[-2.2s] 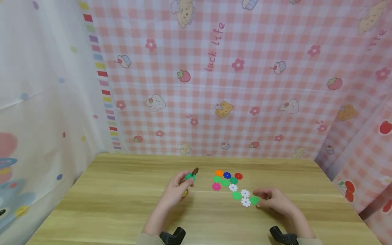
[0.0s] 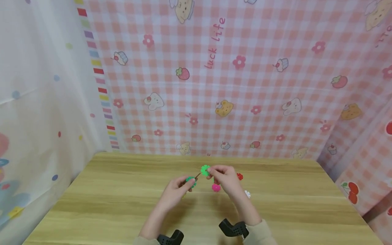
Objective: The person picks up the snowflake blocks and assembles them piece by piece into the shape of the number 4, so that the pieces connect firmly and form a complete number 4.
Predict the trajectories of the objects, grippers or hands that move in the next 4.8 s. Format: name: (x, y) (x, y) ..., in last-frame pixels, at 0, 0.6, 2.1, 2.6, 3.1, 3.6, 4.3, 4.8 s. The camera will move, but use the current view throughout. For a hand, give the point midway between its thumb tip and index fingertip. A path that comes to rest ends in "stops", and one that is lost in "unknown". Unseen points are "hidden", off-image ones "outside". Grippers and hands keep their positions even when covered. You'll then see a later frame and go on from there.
white snowflake block: (247, 194) (247, 194) (247, 194) (247, 194) (247, 194) (245, 194) (246, 191) (223, 168)
right hand: (206, 169) (204, 174) (224, 172) (244, 181) (241, 189) (242, 190) (243, 185) (221, 164)

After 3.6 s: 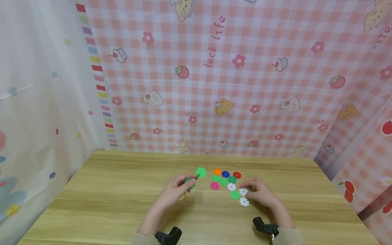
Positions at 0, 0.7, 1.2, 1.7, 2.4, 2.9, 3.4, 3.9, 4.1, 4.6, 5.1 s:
multicolored snowflake block chain: (190, 183) (188, 182) (189, 183) (190, 183) (191, 184) (189, 184) (193, 187) (196, 196) (196, 201) (196, 194) (196, 170)
light green snowflake block: (201, 172) (200, 172) (200, 172) (201, 172) (203, 173) (202, 175) (205, 177) (209, 190) (210, 197) (210, 195) (208, 179)
white snowflake block: (243, 193) (244, 189) (221, 166) (210, 165) (209, 168) (207, 170) (211, 172) (217, 186) (216, 185) (215, 184) (214, 183)
left hand: (195, 176) (195, 176) (194, 176) (195, 176) (197, 178) (196, 178) (198, 181) (200, 193) (202, 197) (190, 183) (179, 163)
right hand: (240, 189) (241, 184) (220, 163) (211, 162) (209, 164) (207, 165) (210, 168) (208, 186) (209, 193) (207, 189) (207, 174)

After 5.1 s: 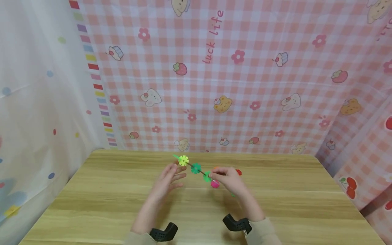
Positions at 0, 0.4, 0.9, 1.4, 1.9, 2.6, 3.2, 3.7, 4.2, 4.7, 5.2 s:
multicolored snowflake block chain: (196, 168) (183, 169) (183, 168) (185, 169) (180, 165) (178, 164) (177, 164) (178, 166) (179, 166) stops
light green snowflake block: (208, 177) (192, 180) (184, 184) (184, 184) (179, 182) stops
white snowflake block: (214, 182) (198, 186) (186, 193) (182, 192) (177, 191) (175, 191) (174, 191) (177, 191) (175, 192) (176, 192) (178, 193)
left hand: (179, 162) (186, 163) (187, 160) (188, 161) (183, 159) (181, 158) (180, 158) (182, 161) stops
right hand: (207, 172) (194, 176) (188, 181) (184, 182) (213, 168) (235, 180) (240, 193) (240, 195) stops

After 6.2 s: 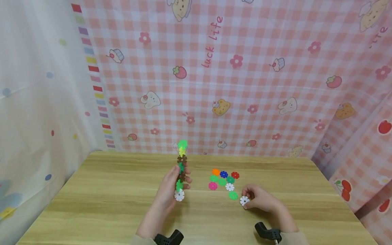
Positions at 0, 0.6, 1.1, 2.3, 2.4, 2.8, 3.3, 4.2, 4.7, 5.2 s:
white snowflake block: (244, 201) (243, 199) (223, 184) (188, 187) (188, 187) (187, 186) (184, 186) stops
right hand: (241, 199) (240, 195) (219, 182) (188, 183) (188, 184) (186, 182) (185, 179) (183, 182) (204, 170) (225, 184)

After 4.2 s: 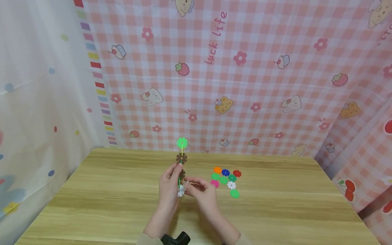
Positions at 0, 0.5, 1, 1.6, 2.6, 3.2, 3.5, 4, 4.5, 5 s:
light green snowflake block: (235, 193) (235, 193) (235, 193) (235, 194) (236, 193) (231, 188) (219, 179) (202, 178) (198, 180) (197, 181)
right hand: (185, 179) (206, 168) (227, 183) (232, 192) (234, 191) (228, 186) (217, 179) (200, 177) (197, 179) (197, 182)

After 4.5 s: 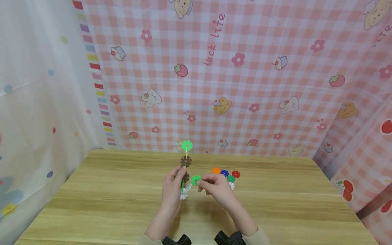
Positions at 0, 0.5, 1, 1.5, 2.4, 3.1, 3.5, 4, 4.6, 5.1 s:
white snowflake block: (232, 186) (232, 186) (232, 186) (232, 186) (229, 185) (229, 185) (230, 185) (225, 179) (212, 176) (204, 178)
right hand: (196, 180) (196, 182) (196, 186) (196, 183) (227, 181) (227, 183) (227, 184) (224, 176) (209, 174) (202, 175)

